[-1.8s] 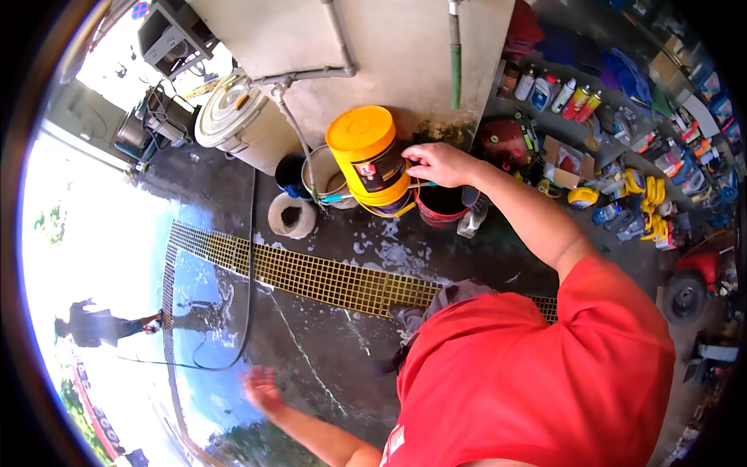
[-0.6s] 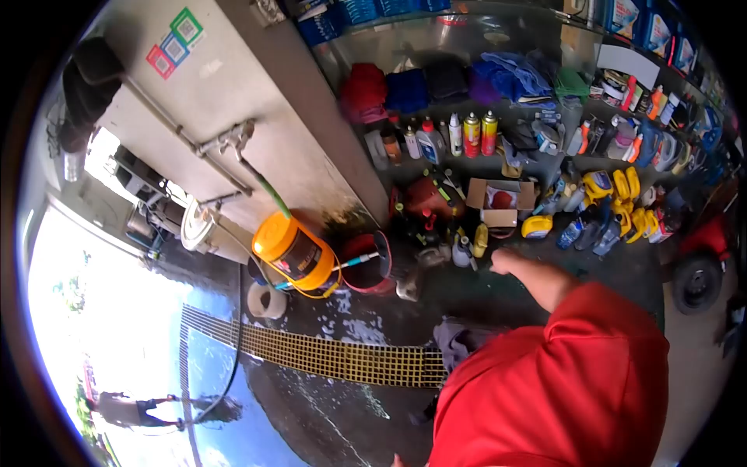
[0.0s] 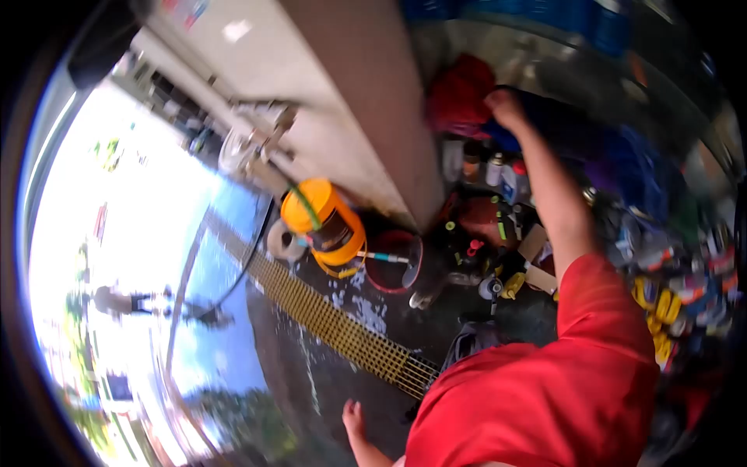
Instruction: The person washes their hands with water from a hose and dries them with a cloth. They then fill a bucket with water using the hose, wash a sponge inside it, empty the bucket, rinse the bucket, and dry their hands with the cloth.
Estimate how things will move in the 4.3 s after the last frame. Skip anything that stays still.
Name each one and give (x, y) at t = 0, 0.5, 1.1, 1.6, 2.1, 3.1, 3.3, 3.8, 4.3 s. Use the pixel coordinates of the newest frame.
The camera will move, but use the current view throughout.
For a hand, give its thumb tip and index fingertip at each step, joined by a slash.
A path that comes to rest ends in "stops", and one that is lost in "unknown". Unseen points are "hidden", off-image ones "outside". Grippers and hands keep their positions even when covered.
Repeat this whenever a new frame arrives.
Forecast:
red cloth: (465, 86) (457, 84) (381, 389) (497, 429) (428, 439) (415, 436) outside (386, 427) outside
left hand: (357, 404)/(351, 399) (385, 425)/(382, 425) (382, 389)/(376, 372) (528, 446)/(522, 439) (410, 457)/(408, 440) outside/(373, 464) outside/(343, 466) (405, 450)/(391, 433) (449, 427)/(437, 421)
right hand: (485, 97)/(488, 100) (463, 63)/(477, 60) (423, 407)/(410, 404) (426, 411)/(431, 405) outside (399, 443)/(389, 448) outside (382, 433)/(376, 429) outside

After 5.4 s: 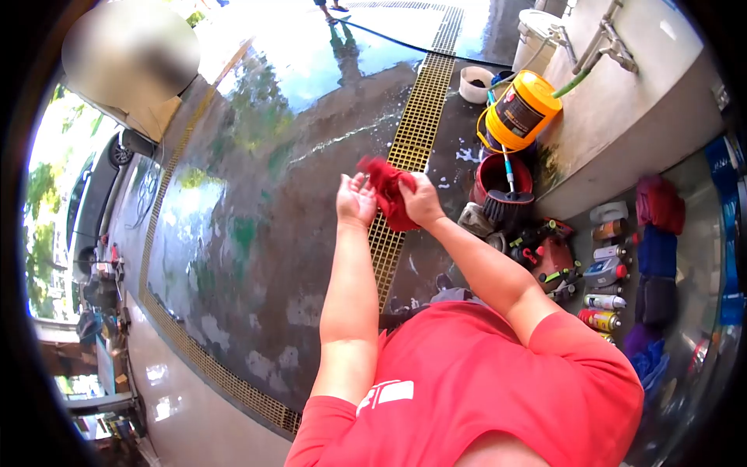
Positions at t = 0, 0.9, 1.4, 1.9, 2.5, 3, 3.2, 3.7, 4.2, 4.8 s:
red cloth: (390, 193) (341, 223) (352, 211) (323, 193) (378, 202) (296, 172) (407, 219) (469, 241) (427, 201) (497, 288)
left hand: (342, 175)/(361, 173) (314, 199)/(350, 167) (351, 217)/(383, 204) (337, 215)/(339, 195) (400, 219)/(393, 204) (314, 196)/(333, 188) (402, 241)/(405, 221) (444, 247)/(440, 228) (361, 196)/(396, 182) (507, 308)/(536, 271)
right hand: (397, 186)/(395, 180) (372, 175)/(351, 175) (337, 189)/(338, 171) (349, 236)/(348, 236) (372, 94)/(357, 100) (353, 191)/(325, 220) (363, 237)/(358, 234) (372, 164)/(367, 178) (393, 142)/(335, 166) (373, 277)/(361, 268)

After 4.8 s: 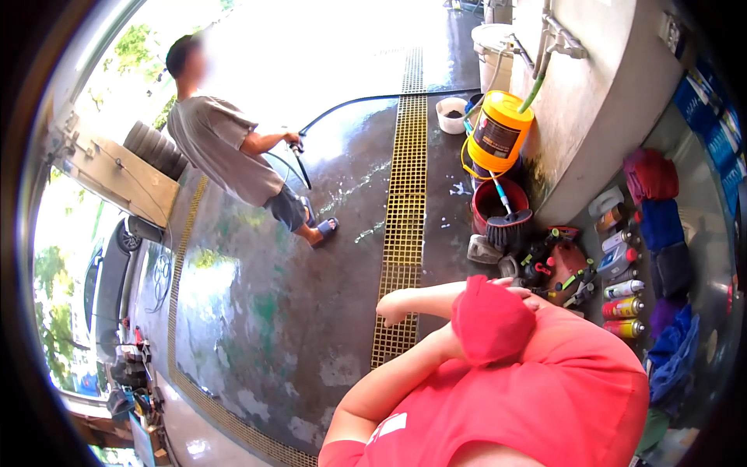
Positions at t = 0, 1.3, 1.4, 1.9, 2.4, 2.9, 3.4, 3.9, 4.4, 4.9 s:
red cloth: (491, 320) (382, 265) (383, 257) (401, 277) (418, 285) (411, 244) (407, 243) (393, 241) (403, 231) (436, 241)
left hand: (506, 335)/(525, 296) (343, 272)/(367, 257) (341, 272)/(362, 262) (389, 291)/(393, 261) (401, 292)/(412, 261) (368, 260)/(373, 249) (340, 231)/(340, 227) (324, 236)/(320, 222) (319, 240)/(318, 240) (382, 263)/(404, 261)
right hand: (388, 331)/(376, 325) (416, 233)/(408, 239) (416, 227)/(411, 232) (340, 253)/(339, 246) (441, 253)/(423, 282) (430, 225)/(430, 215) (437, 202)/(435, 196) (433, 206)/(422, 202) (447, 200)/(449, 199) (479, 223)/(454, 227)

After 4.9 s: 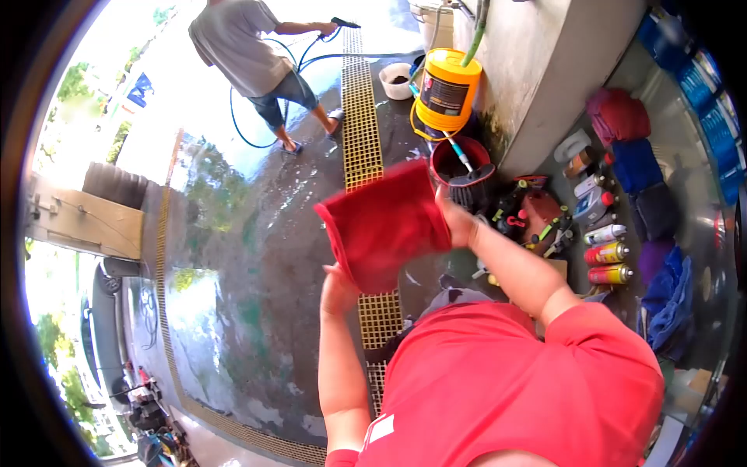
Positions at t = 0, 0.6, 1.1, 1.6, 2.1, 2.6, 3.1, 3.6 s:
red cloth: (385, 224) (397, 243) (400, 244) (399, 269) (399, 249) (451, 238) (613, 121) (618, 108)
left hand: (332, 260)/(357, 251) (353, 267)/(341, 247) (350, 284)/(351, 288) (370, 255)/(378, 261) (392, 255)/(387, 246) (413, 231)/(411, 229) (382, 257)/(382, 259) (382, 329)/(379, 332)
right hand: (429, 196)/(403, 205) (446, 234)/(438, 209) (442, 213)/(445, 207) (393, 247)/(400, 237) (412, 255)/(401, 234) (467, 239)/(458, 233) (622, 125)/(614, 120) (608, 100)/(622, 95)

